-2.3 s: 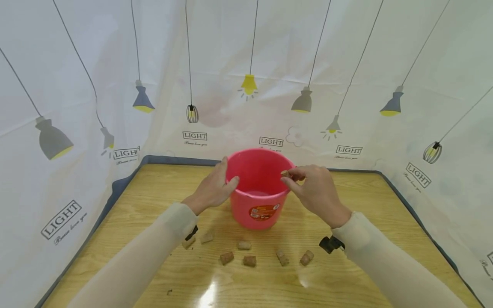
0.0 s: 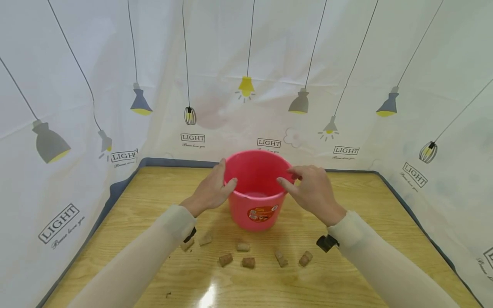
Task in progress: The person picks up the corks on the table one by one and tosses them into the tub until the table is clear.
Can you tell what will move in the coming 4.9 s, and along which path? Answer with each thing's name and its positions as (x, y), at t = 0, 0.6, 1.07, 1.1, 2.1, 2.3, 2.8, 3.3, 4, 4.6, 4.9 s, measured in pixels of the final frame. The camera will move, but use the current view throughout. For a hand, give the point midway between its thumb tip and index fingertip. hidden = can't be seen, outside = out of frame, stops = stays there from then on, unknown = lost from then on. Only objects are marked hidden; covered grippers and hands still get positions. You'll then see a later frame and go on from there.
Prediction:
right hand: (280, 179) (284, 183) (288, 191) (289, 191) (294, 206) (295, 210) (298, 218) (300, 226) (301, 241) (303, 252) (304, 253)

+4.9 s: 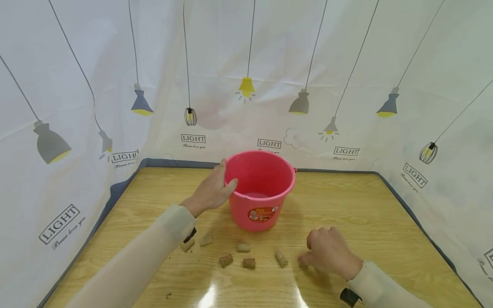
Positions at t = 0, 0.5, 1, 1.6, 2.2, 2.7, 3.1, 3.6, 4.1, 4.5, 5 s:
tan cork: hidden hidden hidden (304, 245) (301, 228) (299, 216) (296, 204) (295, 194) (289, 184) (285, 180) (279, 177)
right hand: (305, 254) (305, 256) (304, 255) (300, 246) (297, 228) (295, 217) (293, 206) (291, 194) (286, 186) (283, 184) (276, 180)

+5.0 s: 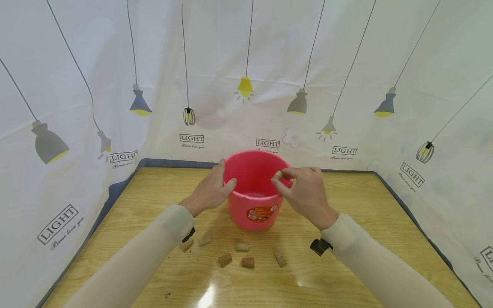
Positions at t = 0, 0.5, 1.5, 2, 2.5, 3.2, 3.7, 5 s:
right hand: (274, 179) (271, 179) (273, 176) (277, 177) (280, 182) (285, 194) (287, 201) (283, 226)

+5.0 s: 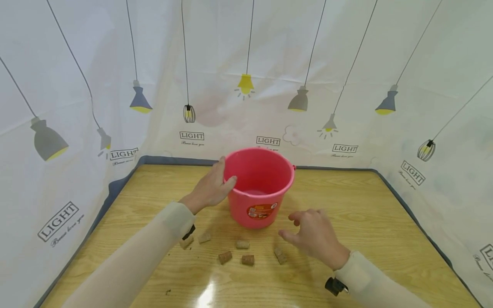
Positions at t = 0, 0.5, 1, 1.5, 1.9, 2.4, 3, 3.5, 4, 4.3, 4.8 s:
pale beige cork: (280, 256) (280, 256) (280, 256) hidden hidden hidden hidden hidden (283, 226) (283, 220) (282, 211)
right hand: (283, 224) (281, 233) (279, 243) (280, 248) (280, 249) (280, 249) (281, 248) (281, 236) (280, 226) (280, 220) (280, 211)

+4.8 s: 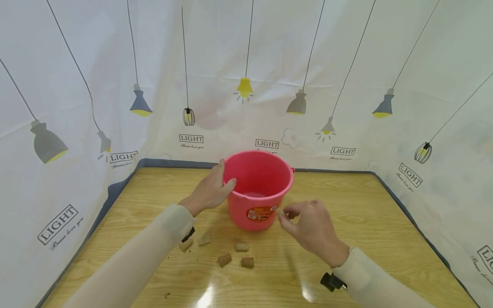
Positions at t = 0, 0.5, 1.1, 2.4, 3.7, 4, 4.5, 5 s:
pale beige cork: (281, 212) (281, 202) (280, 191) (270, 178) hidden hidden hidden hidden
right hand: (279, 213) (280, 203) (278, 193) (268, 178) (274, 174) (277, 169) (282, 164) (285, 162)

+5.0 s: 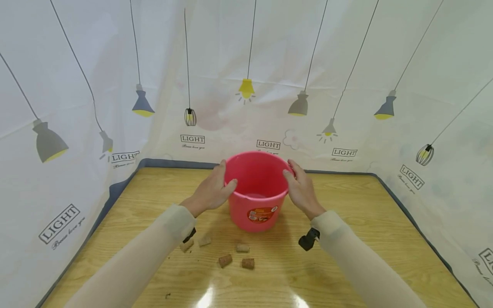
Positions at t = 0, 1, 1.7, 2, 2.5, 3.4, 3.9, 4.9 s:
left hand: (233, 168) (233, 168) (233, 168) (233, 170) (221, 177) (204, 207) (195, 229) (190, 236)

